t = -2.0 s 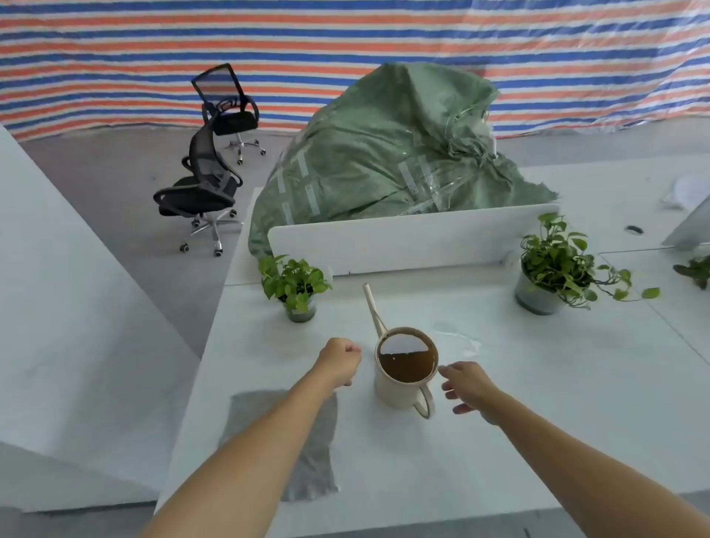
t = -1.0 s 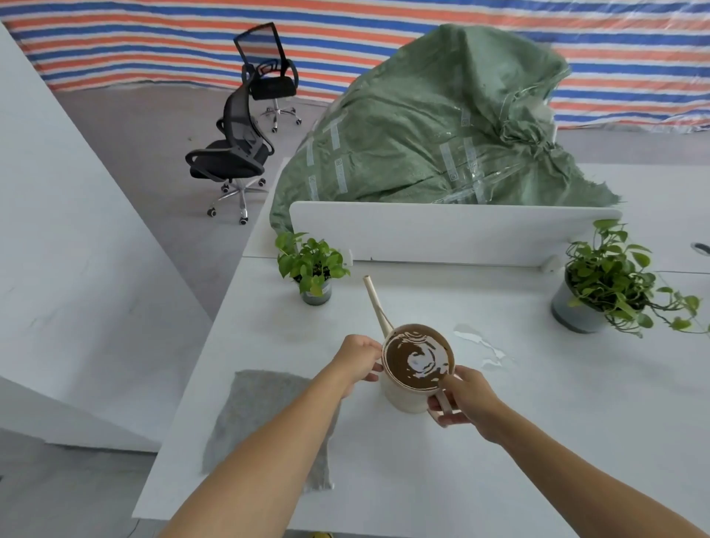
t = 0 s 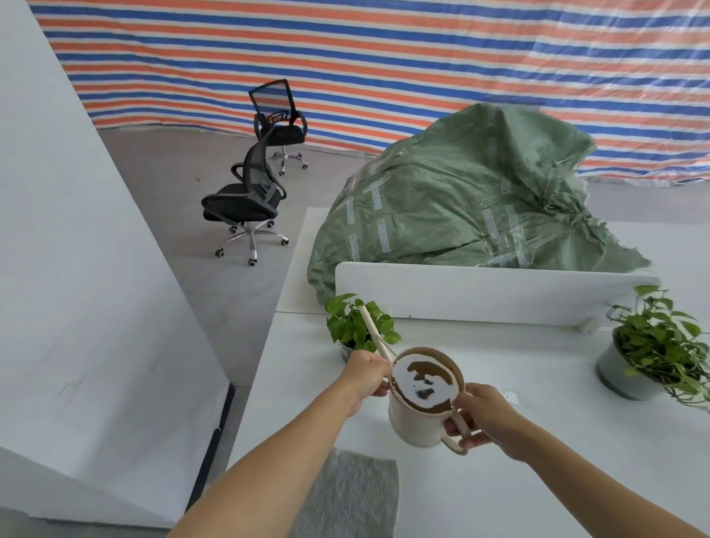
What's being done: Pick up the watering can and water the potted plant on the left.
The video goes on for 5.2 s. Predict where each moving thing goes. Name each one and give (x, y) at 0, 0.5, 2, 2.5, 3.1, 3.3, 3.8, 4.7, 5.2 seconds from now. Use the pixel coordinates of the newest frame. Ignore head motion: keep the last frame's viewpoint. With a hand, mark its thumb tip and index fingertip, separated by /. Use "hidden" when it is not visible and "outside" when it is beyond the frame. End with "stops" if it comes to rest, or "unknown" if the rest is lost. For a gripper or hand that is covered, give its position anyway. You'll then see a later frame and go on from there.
beige watering can: (425, 397) (428, 395) (441, 389) (435, 397) (445, 388) (443, 386) (438, 402) (522, 437) (618, 483)
left hand: (391, 370)/(393, 370) (395, 369)/(396, 369) (407, 365)/(405, 364) (403, 371)/(399, 370) (411, 362)/(408, 360) (409, 361)/(406, 359) (400, 377)/(399, 375) (517, 421)/(517, 422) (631, 471)/(626, 469)
right hand: (455, 399)/(446, 406) (458, 393)/(450, 403) (477, 389)/(465, 394) (469, 395)/(459, 401) (477, 390)/(467, 396) (477, 387)/(466, 393) (471, 404)/(459, 410) (591, 450)/(576, 446) outside/(699, 506)

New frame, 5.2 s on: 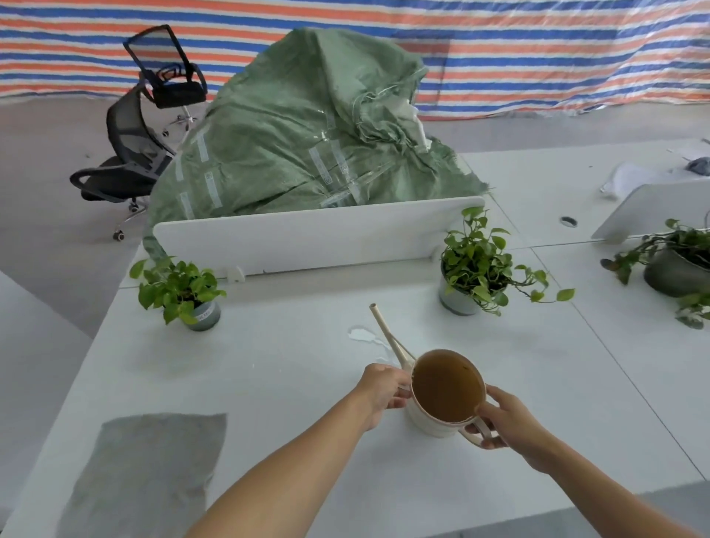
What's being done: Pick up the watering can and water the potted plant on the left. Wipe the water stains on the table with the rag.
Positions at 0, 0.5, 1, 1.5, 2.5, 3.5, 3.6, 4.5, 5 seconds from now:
beige watering can: (445, 393) (480, 389) (479, 397) stops
gray rag: (146, 477) (146, 477) (146, 477) (141, 470) (281, 307) (345, 298) (283, 304) (235, 330) (160, 363)
left hand: (407, 382)/(411, 381) (461, 371)/(461, 370) (332, 375)/(340, 373) (140, 429)/(152, 420) (156, 380)/(151, 373) (163, 375)/(141, 366) (152, 376)/(128, 375) (145, 375)/(137, 369) (96, 414)/(93, 396)
right hand: (476, 409)/(461, 400) (522, 403)/(509, 392) (412, 349)/(411, 329) (217, 431)/(209, 414) (264, 313)/(287, 300) (332, 300)/(353, 294) (269, 315)/(283, 302) (227, 334)/(249, 316) (158, 365)/(184, 341)

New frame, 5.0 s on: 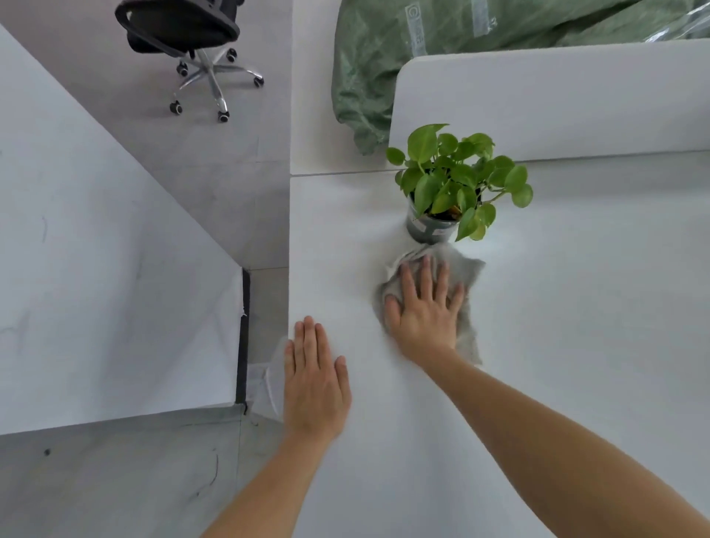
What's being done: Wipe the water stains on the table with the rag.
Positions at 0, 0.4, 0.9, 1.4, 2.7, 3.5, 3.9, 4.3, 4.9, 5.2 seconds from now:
gray rag: (433, 297) (539, 320) (655, 349) (660, 312) (510, 215) (419, 222) (360, 257) (432, 270) (545, 342) (552, 345)
small potted plant with labeled pot: (449, 189) (449, 189) (449, 189) (457, 188) (602, 168) stops
left hand: (336, 355)/(313, 328) (334, 356)/(310, 327) (416, 330)/(395, 300) (464, 233)/(442, 211) (340, 301)/(321, 274) (291, 289)/(295, 305) (288, 286)/(294, 302) (288, 291)/(294, 307) (379, 342)/(369, 323) (453, 279)/(439, 263)
right hand: (392, 293)/(409, 260) (498, 308)/(527, 285) (627, 342)/(651, 319) (622, 309)/(638, 281) (487, 219)/(493, 191) (408, 234)/(400, 208) (346, 272)/(347, 238) (397, 272)/(416, 245) (536, 330)/(545, 305) (598, 215)/(593, 225)

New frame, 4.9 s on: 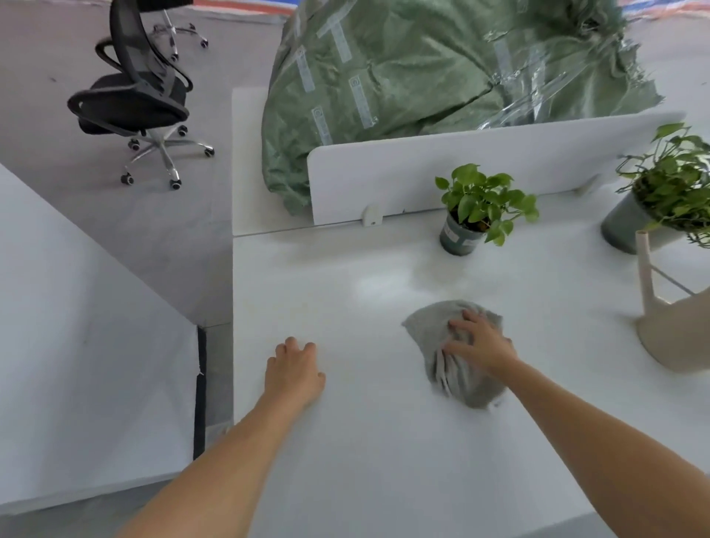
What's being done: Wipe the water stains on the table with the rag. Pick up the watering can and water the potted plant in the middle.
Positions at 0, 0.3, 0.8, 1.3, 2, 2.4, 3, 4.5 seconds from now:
beige watering can: (679, 328) (679, 328) (679, 328) (679, 328) (679, 328) (679, 328) (679, 328) outside
gray rag: (457, 351) (464, 352) (464, 352) (464, 352) (522, 262) (423, 279) (464, 304) outside
small potted plant with labeled pot: (477, 211) (477, 211) (465, 210) (355, 233) (338, 233) stops
left hand: (318, 367)/(309, 353) (373, 306)/(363, 295) (359, 304)/(350, 302) (346, 341)/(322, 316) (357, 323)/(324, 300) (357, 324)/(324, 300) (351, 322)/(318, 297) (667, 384)/(638, 368)
right hand: (444, 340)/(451, 319) (474, 245)/(473, 253) (474, 234)/(472, 229) (384, 227)/(375, 230) (513, 250)/(521, 238) (410, 292)/(393, 269) (437, 315)/(430, 292) outside

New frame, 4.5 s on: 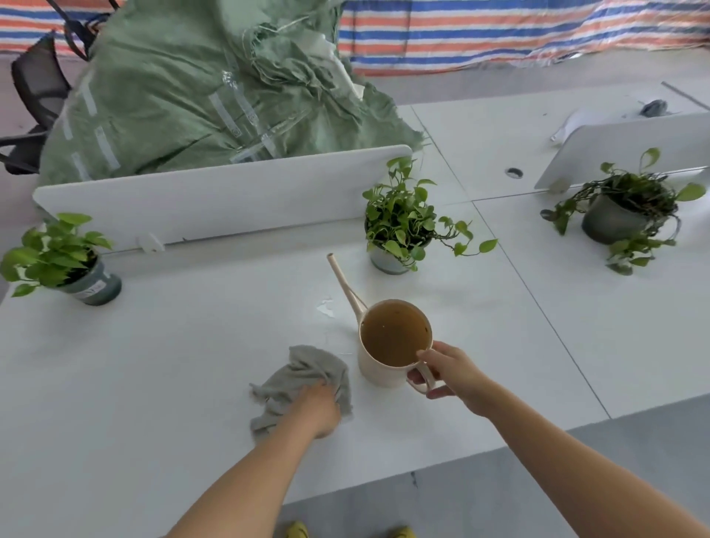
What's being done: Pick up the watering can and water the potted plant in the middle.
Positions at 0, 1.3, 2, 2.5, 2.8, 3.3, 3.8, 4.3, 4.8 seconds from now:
beige watering can: (393, 343) (487, 268) (504, 263) (509, 265) (502, 251) (497, 273) (515, 260) (511, 276) (520, 264)
gray rag: (300, 388) (322, 331) stops
left hand: (333, 397)/(333, 383) (452, 248)/(468, 249) (471, 246)/(478, 249) (474, 245)/(478, 244) (468, 231)/(478, 229) (460, 256)/(467, 258) (482, 242)/(487, 243) (472, 254)/(479, 259) (484, 246)/(489, 248)
right hand: (421, 353)/(413, 359) (533, 265)/(522, 280) (550, 254)/(542, 269) (552, 250)/(541, 268) (544, 241)/(535, 256) (540, 260)/(532, 278) (561, 248)/(550, 264) (554, 262)/(545, 281) (565, 253)/(554, 270)

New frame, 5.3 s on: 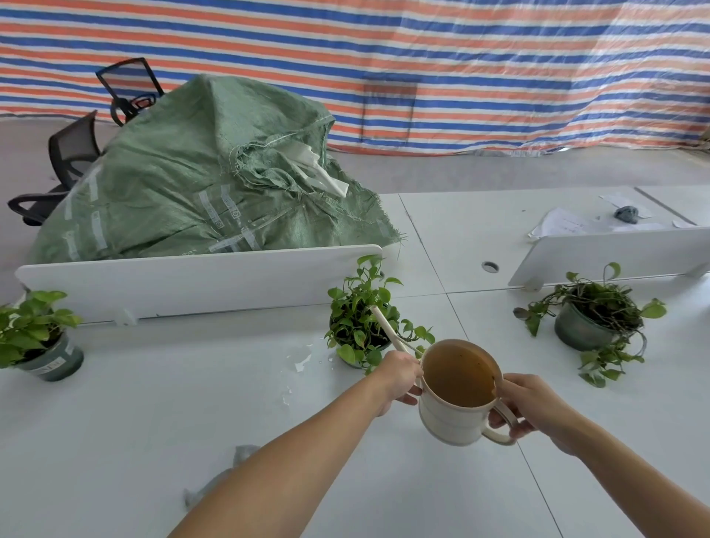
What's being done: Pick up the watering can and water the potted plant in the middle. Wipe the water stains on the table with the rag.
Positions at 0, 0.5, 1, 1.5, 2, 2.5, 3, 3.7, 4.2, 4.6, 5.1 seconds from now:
beige watering can: (457, 392) (466, 377) (462, 395) (466, 374) (420, 378) (254, 418) (107, 479) (82, 483) stops
gray rag: (220, 477) (220, 477) (220, 477) (220, 477) (220, 477) (220, 477) (220, 477) (220, 477) (160, 501) (275, 380) (277, 316)
left hand: (418, 371)/(425, 372) (426, 359)/(434, 360) (421, 374)/(427, 374) (427, 358)/(434, 358) (379, 365)/(387, 359) (205, 404)/(223, 395) (46, 465)/(69, 463) (70, 413)/(82, 407) (198, 415)/(208, 413) (196, 418)/(187, 401) (210, 399)/(183, 385)
right hand: (498, 386)/(488, 404) (507, 374)/(497, 390) (499, 385)/(491, 405) (507, 368)/(498, 385) (456, 373)/(447, 389) (282, 420)/(271, 436) (126, 495)/(123, 491) (159, 473)/(173, 461) (255, 458)/(249, 448) (299, 386)/(305, 362) (287, 323)/(314, 312)

